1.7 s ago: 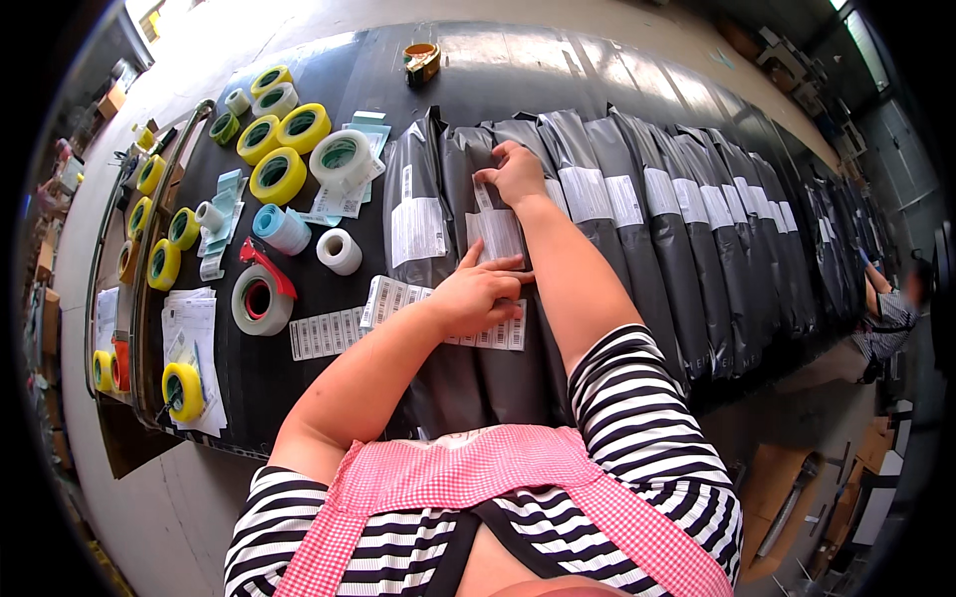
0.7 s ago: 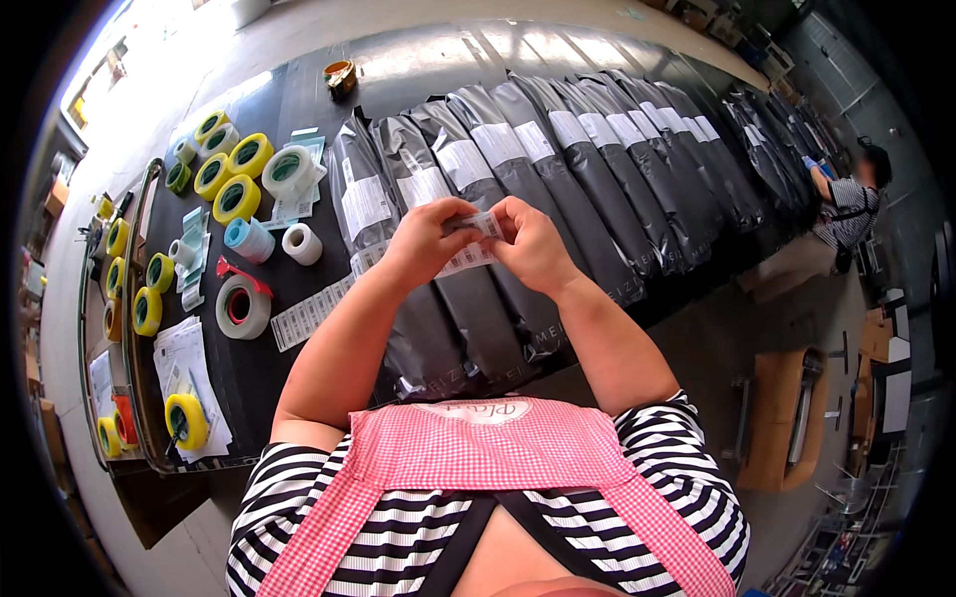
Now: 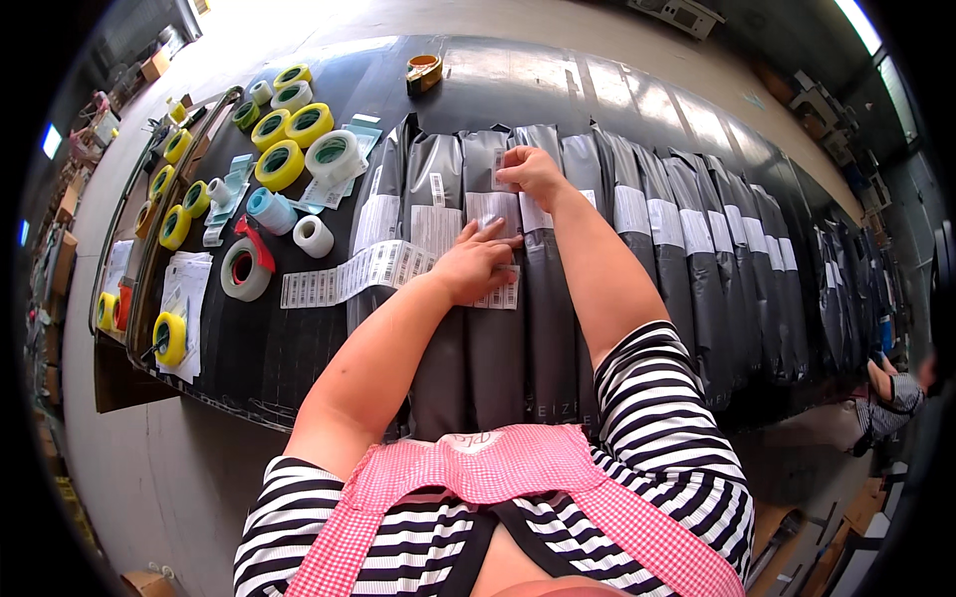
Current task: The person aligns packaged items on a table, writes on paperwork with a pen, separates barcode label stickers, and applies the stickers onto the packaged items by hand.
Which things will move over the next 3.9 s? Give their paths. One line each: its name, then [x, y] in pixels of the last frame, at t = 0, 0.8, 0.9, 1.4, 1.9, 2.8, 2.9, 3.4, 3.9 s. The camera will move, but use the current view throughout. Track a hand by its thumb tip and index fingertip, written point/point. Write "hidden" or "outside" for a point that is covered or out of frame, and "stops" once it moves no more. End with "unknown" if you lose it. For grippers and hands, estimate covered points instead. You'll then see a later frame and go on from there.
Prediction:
strip of barcode labels: [400, 266] [396, 269] [395, 270] [396, 271] [422, 286] [447, 259] [450, 259] [449, 263] [459, 261]
small barcode sticker: hidden hidden hidden hidden [539, 240] [530, 164] [529, 167] [525, 174] [530, 165]
left hand: [511, 277]/[498, 269] [508, 280]/[491, 272] [510, 280]/[493, 272] [502, 258]/[494, 252] [535, 245]/[521, 240] [560, 274]/[549, 264] [561, 274]/[550, 264] [560, 275]/[548, 265] [565, 246]/[552, 241]
right hand: [493, 174]/[497, 163] [478, 186]/[484, 168] [480, 167]/[492, 151] [500, 238]/[507, 231] [536, 250]/[540, 236] [527, 174]/[531, 164] [527, 177]/[531, 166] [520, 161]/[542, 140] [566, 263]/[570, 252]

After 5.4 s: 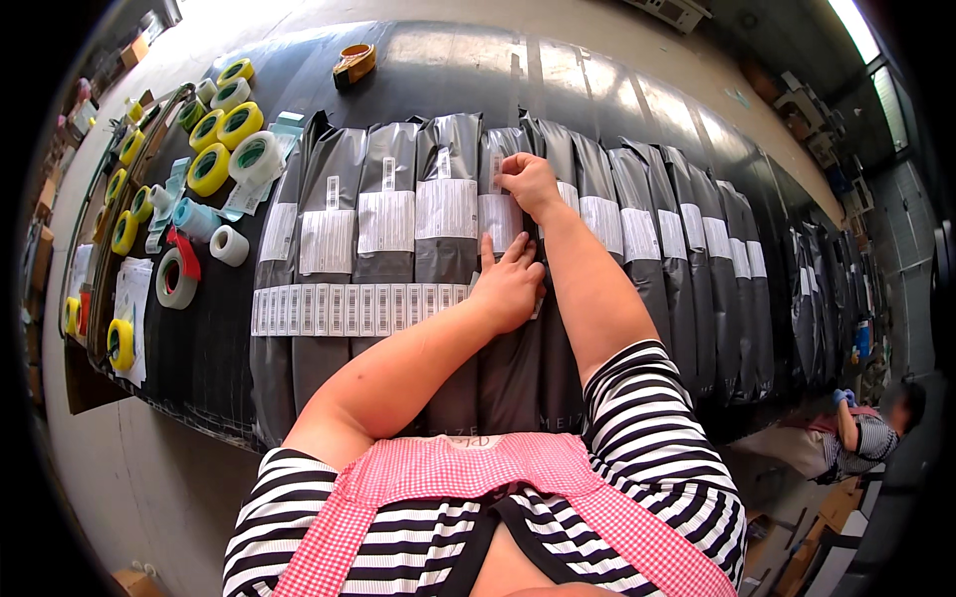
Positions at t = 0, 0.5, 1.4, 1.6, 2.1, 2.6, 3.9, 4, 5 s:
strip of barcode labels: [393, 309] [390, 312] [424, 296] [432, 291] [414, 289] [437, 278] [436, 285] [436, 287] [456, 305]
small barcode sticker: hidden hidden [578, 275] [578, 269] [577, 203] [555, 166] [539, 173] [540, 175] [551, 167]
left hand: [536, 290]/[532, 269] [536, 290]/[531, 272] [555, 261]/[536, 260] [563, 268]/[540, 265] [538, 236]/[522, 232] [565, 263]/[561, 246] [561, 271]/[558, 252] [561, 271]/[560, 252] [590, 277]/[569, 263]
right hand: [493, 177]/[498, 170] [488, 174]/[500, 142] [552, 298]/[563, 288] [561, 285]/[568, 272] [571, 203]/[570, 205] [548, 167]/[552, 159] [531, 163]/[552, 145] [531, 160]/[552, 143] [598, 282]/[601, 278]

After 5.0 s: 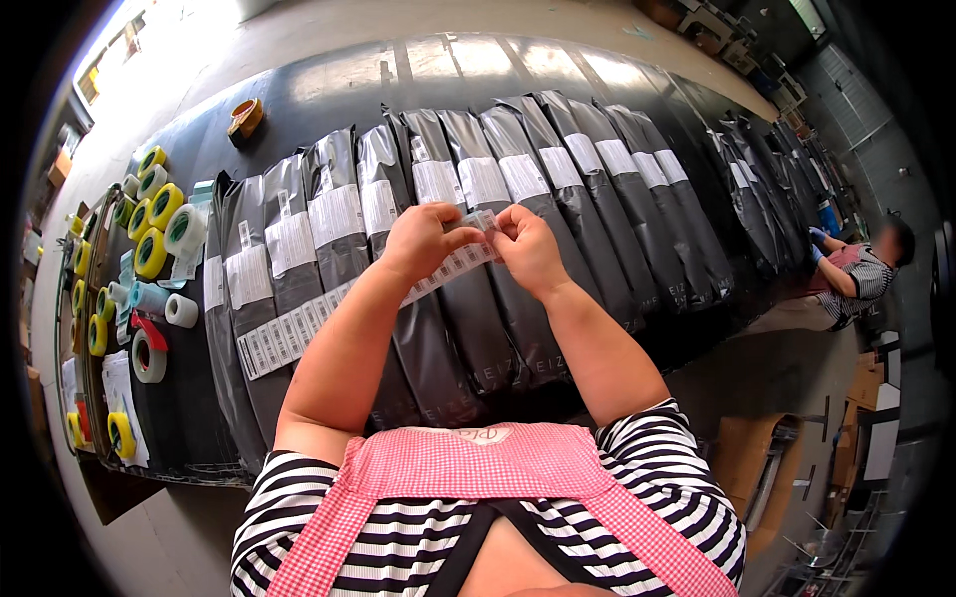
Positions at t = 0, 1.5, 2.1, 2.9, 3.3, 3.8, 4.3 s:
strip of barcode labels: [360, 297] [382, 271] [382, 275] [427, 262] [438, 265] [435, 260] [436, 257]
small barcode sticker: [487, 222] [459, 152] stops
small barcode sticker: hidden hidden hidden [528, 198] [499, 144] [494, 148] [494, 152]
left hand: [472, 231]/[451, 226] [488, 240]/[474, 235] [482, 224]/[469, 225] [507, 200]/[489, 203] [539, 240]/[529, 227] [542, 245]/[533, 234] [543, 246]/[536, 233]
right hand: [484, 234]/[487, 230] [458, 170]/[461, 154] [471, 142]/[475, 145] [531, 195]/[531, 194] [495, 151]/[497, 146] stops

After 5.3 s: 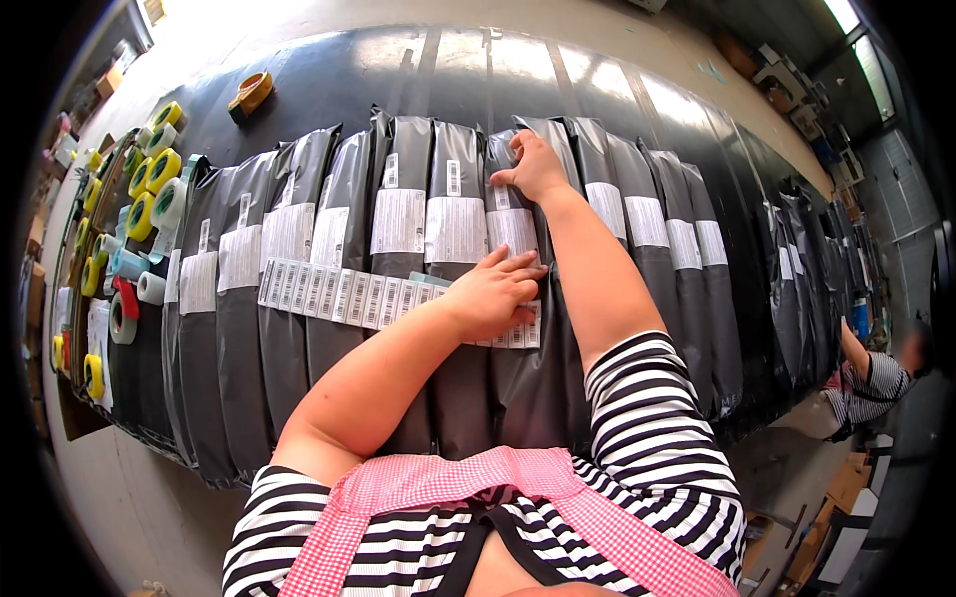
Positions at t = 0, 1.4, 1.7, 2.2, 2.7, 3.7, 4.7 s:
strip of barcode labels: [397, 303] [453, 294] [458, 306] [461, 307] [459, 307] [501, 311] [521, 290]
small barcode sticker: hidden [612, 201] [565, 178] [556, 181] [554, 181] [569, 182] [569, 182]
small barcode sticker: hidden hidden hidden hidden hidden [639, 279] [608, 168]
left hand: [528, 318]/[525, 297] [584, 280]/[573, 266] [574, 293]/[568, 278] [572, 296]/[563, 286] [570, 295]/[560, 285] [601, 272]/[580, 261] [617, 280]/[609, 268]
right hand: [494, 177]/[514, 149] [607, 203]/[607, 200] [559, 180]/[562, 172] [551, 188]/[554, 181] [548, 187]/[565, 171] [602, 279]/[606, 265] [583, 171]/[584, 162]

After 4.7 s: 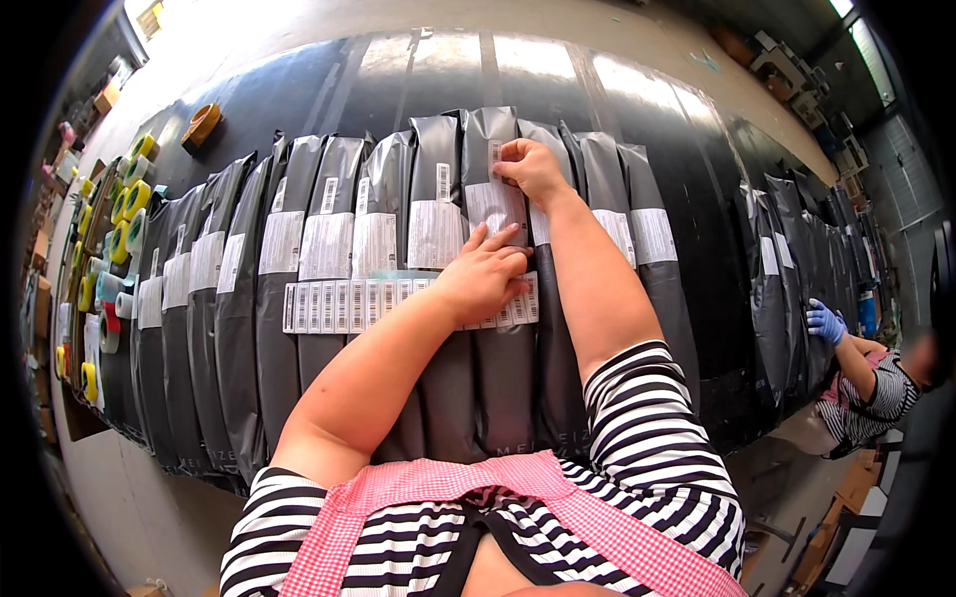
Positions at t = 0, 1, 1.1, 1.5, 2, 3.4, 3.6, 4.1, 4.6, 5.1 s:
strip of barcode labels: [408, 303] [411, 308] [412, 308] [420, 314] [423, 311] [462, 305] [475, 297] [463, 294] [467, 311] [490, 325]
small barcode sticker: hidden hidden hidden [553, 280] [598, 273] [537, 173] [552, 179] stops
long gray plastic package: [663, 287] [663, 287] [663, 287] [663, 287] [663, 287] [663, 287] [663, 287] [645, 298] [633, 302] [641, 302]
long gray plastic package: [772, 291] [772, 291] [772, 291] [772, 291] [772, 291] [772, 291] [772, 291] [772, 291] [772, 291] [722, 319]
left hand: [522, 287]/[513, 273] [521, 291]/[522, 276] [525, 291]/[527, 274] [537, 277]/[521, 270] [531, 275]/[513, 271] [566, 302]/[570, 279] [566, 300]/[556, 286] [561, 289]/[549, 278] [554, 295]/[548, 286] [566, 281]/[552, 275]
right hand: [490, 166]/[493, 156] [489, 142]/[517, 121] [511, 135]/[528, 126] [536, 288]/[547, 276] [590, 255]/[589, 252] [531, 151]/[551, 143] [555, 166]/[565, 152] [634, 307]/[670, 270] [615, 309]/[642, 277] [662, 282]/[670, 271]

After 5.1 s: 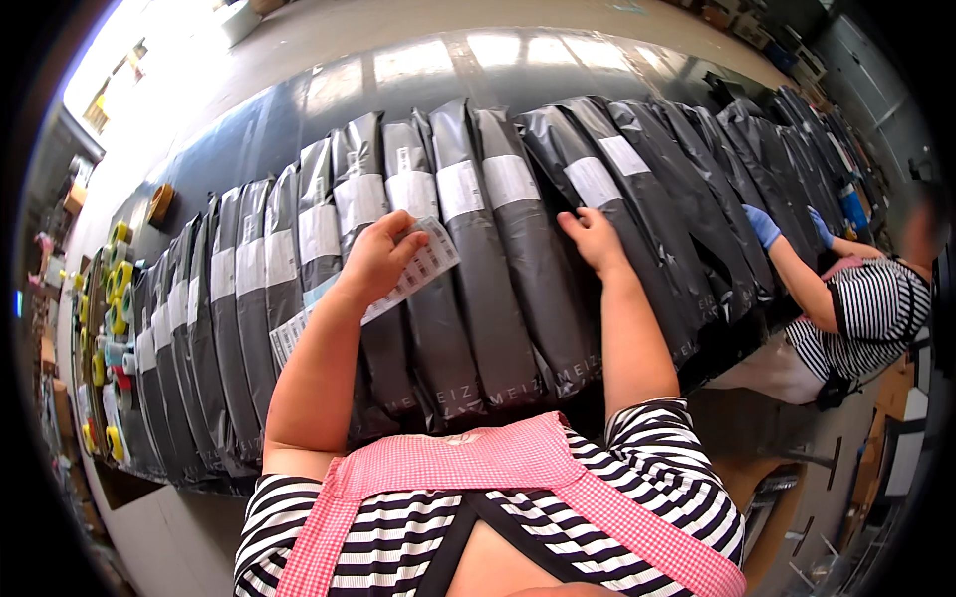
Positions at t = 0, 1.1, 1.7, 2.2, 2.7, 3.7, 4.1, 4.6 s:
strip of barcode labels: [361, 296] [371, 323] [386, 291] [372, 295] [411, 267] [410, 269] [406, 264] [419, 263]
small barcode sticker: hidden hidden hidden [450, 227] [451, 154] [449, 166] [439, 158] [439, 158]
long gray plastic package: [626, 234] [632, 252] [641, 270] stops
long gray plastic package: [657, 206] [674, 242] [677, 253] stops
left hand: [419, 240]/[410, 240] [435, 271]/[427, 269] [443, 231]/[427, 241] [433, 237]/[423, 242] [504, 246]/[496, 231] [503, 250]/[506, 217] [491, 229]/[485, 215] [492, 219]/[472, 217]
right hand: [551, 217]/[571, 207] [610, 242]/[656, 202] [524, 237]/[532, 217] [451, 244]/[450, 232] [450, 157]/[452, 150] [439, 148]/[459, 118] [481, 159]/[485, 155] [507, 220]/[507, 217]

